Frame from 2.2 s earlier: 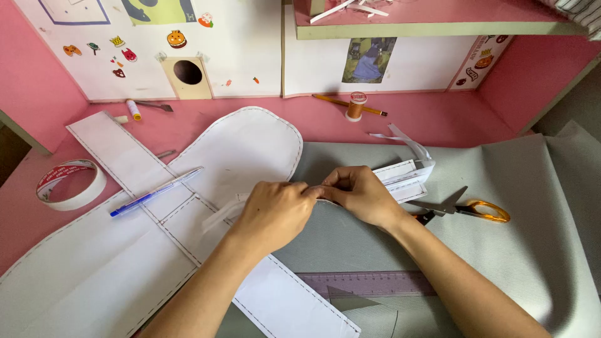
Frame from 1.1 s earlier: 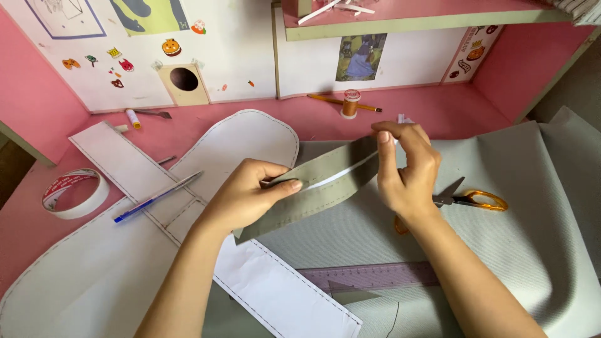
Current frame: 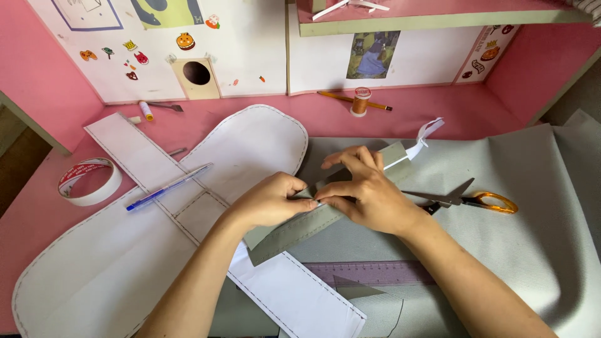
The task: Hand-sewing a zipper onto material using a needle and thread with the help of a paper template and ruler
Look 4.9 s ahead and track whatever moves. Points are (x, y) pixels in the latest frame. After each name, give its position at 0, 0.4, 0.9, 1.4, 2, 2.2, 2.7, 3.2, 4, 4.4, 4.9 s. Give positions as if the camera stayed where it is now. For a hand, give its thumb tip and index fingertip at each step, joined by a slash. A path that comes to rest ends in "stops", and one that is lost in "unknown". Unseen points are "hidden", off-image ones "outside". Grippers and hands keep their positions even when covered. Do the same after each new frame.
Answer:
grey fabric strip with white zipper and paper backing: (321, 206) (327, 198) (332, 198) (295, 153) (317, 180) (333, 199) (325, 172) (348, 194) (338, 203) stops
sewing needle with thread: (316, 199) (330, 181) (339, 174) (340, 174) (345, 164) (347, 161) (352, 151) (333, 175) (327, 191) (326, 195) hidden
left hand: (308, 205)/(308, 203) (309, 201)/(308, 200) (311, 205)/(308, 201) (278, 169)/(274, 165) (302, 188)/(303, 182) (311, 204)/(317, 201) (296, 180)/(299, 177) (315, 213)/(325, 206) (319, 214)/(325, 208) (321, 213)/(323, 210) (314, 195)/(319, 203)
right hand: (323, 199)/(322, 202) (328, 184)/(324, 183) (341, 164)/(338, 162) (345, 177)/(340, 186) (343, 169)/(326, 158) (360, 152)/(349, 135) (361, 146)/(363, 142) (339, 173)/(334, 173) (331, 192)/(325, 191) (329, 194)/(333, 188) (332, 191)/(338, 193)

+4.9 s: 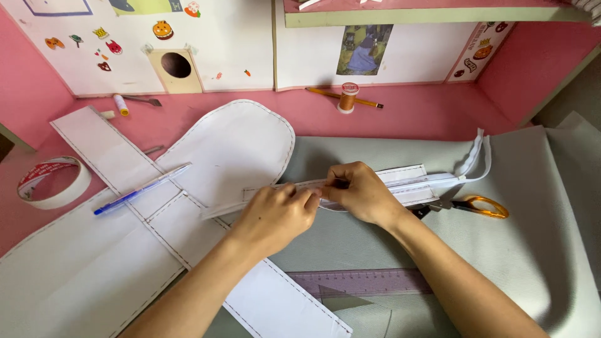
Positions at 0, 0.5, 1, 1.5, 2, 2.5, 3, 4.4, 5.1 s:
grey fabric strip with white zipper and paper backing: (327, 203) (330, 192) (309, 180) (298, 176) (301, 175) (300, 172) (308, 169) (332, 166) (330, 160)
sewing needle with thread: hidden hidden hidden (313, 173) (312, 174) (311, 172) (311, 173) hidden (303, 161)
left hand: (299, 198)/(304, 206) (309, 190)/(308, 193) (295, 184)/(296, 181) (290, 171)/(292, 168) (295, 168)/(295, 165) (295, 168)/(295, 166) (302, 177)/(305, 174) (319, 188)/(312, 166) (292, 156)/(292, 156)
right hand: (319, 192)/(325, 195) (321, 178)/(328, 187) (319, 178)/(313, 170) (321, 177)/(315, 175) (320, 179)/(314, 181) (319, 178)/(311, 181) (320, 174)/(314, 180) (335, 154)/(337, 150) (330, 158)/(335, 157)

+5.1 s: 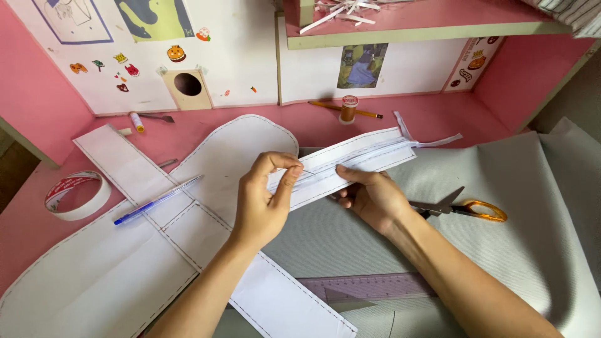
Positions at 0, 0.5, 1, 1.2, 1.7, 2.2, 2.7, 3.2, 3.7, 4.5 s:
grey fabric strip with white zipper and paper backing: (331, 171) (348, 157) (346, 162) (349, 167) (349, 167) (349, 167) (334, 186) (326, 189) (329, 189) (340, 176)
sewing needle with thread: (307, 172) (282, 164) (289, 166) (296, 172) (313, 184) (301, 170) hidden hidden hidden (306, 178)
left hand: (297, 167)/(297, 167) (277, 151)/(277, 158) (282, 155)/(285, 159) (285, 158)/(289, 161) (306, 171)/(309, 173) (288, 160)/(295, 166) (317, 190)/(308, 192) (292, 198)/(274, 207) (289, 212)/(282, 219) (294, 184)/(296, 161)
right hand: (332, 168)/(338, 167) (366, 137)/(364, 157) (361, 147)/(365, 163) (326, 183)/(335, 204) (315, 188)/(311, 181) (334, 174)/(332, 175) (349, 174)/(348, 155) (345, 176)/(346, 154) (346, 174)/(347, 154) (319, 186)/(308, 174)

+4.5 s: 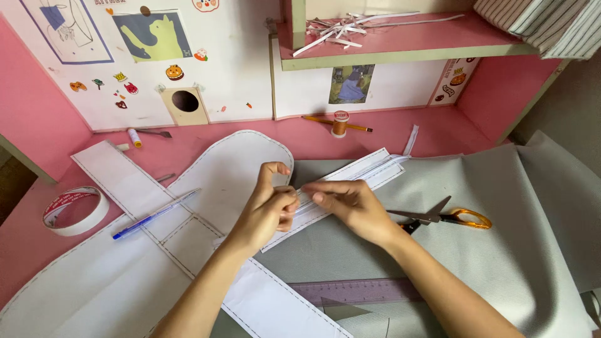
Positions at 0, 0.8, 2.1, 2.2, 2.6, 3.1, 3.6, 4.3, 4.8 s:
grey fabric strip with white zipper and paper backing: (333, 184) (333, 184) (326, 196) (325, 196) (322, 204) (326, 202) (318, 203) (313, 207) (313, 205)
sewing needle with thread: (300, 191) (385, 145) hidden hidden (325, 196) (347, 176) hidden hidden hidden
left hand: (289, 197)/(290, 175) (301, 197)/(300, 176) (283, 202)/(292, 199) (284, 200)/(291, 200) (291, 241)/(290, 204) (299, 212)/(288, 208) (289, 200)/(281, 179) (286, 227)/(281, 205) (290, 232)/(280, 207)
right hand: (313, 198)/(302, 187) (386, 149)/(388, 144) (311, 217)/(309, 222) (310, 217)/(309, 222) (327, 182)/(324, 192) (345, 172)/(344, 185) (313, 223)/(329, 213) (311, 225)/(309, 216) (310, 226)/(303, 215)

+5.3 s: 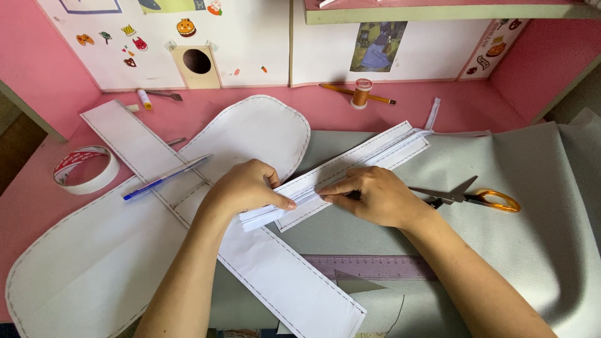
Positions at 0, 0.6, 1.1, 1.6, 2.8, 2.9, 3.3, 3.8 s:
sewing needle with thread: hidden hidden (370, 134) (352, 153) (335, 177) (334, 177) (335, 177) (337, 167)
left hand: (287, 208)/(277, 195) (268, 223)/(248, 199) (317, 187)/(324, 181) (328, 211)/(332, 192) (322, 208)/(320, 202) (318, 203)/(316, 203) (312, 185)/(321, 200) (308, 176)/(320, 188)
right hand: (326, 197)/(318, 191) (328, 196)/(316, 191) (374, 143)/(368, 118) (351, 156)/(351, 150) (339, 175)/(337, 174) (341, 176)/(337, 174) (338, 177)/(336, 176) (340, 164)/(336, 170)

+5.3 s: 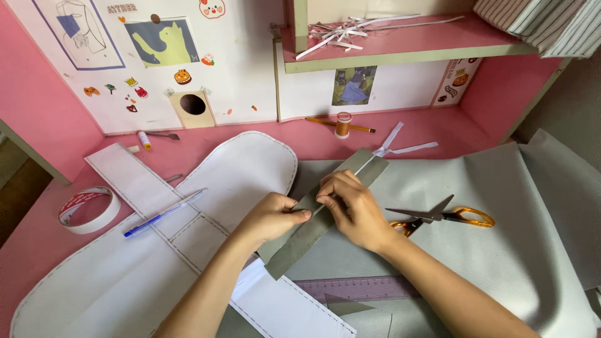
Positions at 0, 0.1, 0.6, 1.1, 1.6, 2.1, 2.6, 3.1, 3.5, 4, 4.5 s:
grey fabric strip with white zipper and paper backing: (317, 211) (322, 207) (312, 215) (310, 206) (312, 198) (311, 172) (343, 205) (337, 210) (328, 214) (331, 215) (325, 213)
sewing needle with thread: (317, 198) (324, 187) (307, 203) (316, 194) (367, 157) (393, 142) (354, 160) (325, 182) (323, 201) stops
left hand: (302, 217)/(304, 220) (302, 219)/(299, 219) (308, 212)/(309, 217) (316, 206)/(315, 214) (289, 209)/(285, 216) (278, 187)/(293, 181) (319, 227)/(331, 205) (313, 230)/(316, 226) (316, 234)/(317, 223) (317, 232)/(316, 222) (294, 218)/(309, 222)
right hand: (317, 197)/(318, 200) (326, 184)/(324, 184) (309, 205)/(310, 207) (322, 191)/(320, 197) (369, 159)/(363, 163) (399, 149)/(394, 145) (360, 161)/(352, 163) (331, 181)/(323, 180) (325, 203)/(324, 200) (323, 207)/(325, 205) (327, 204)/(328, 203)

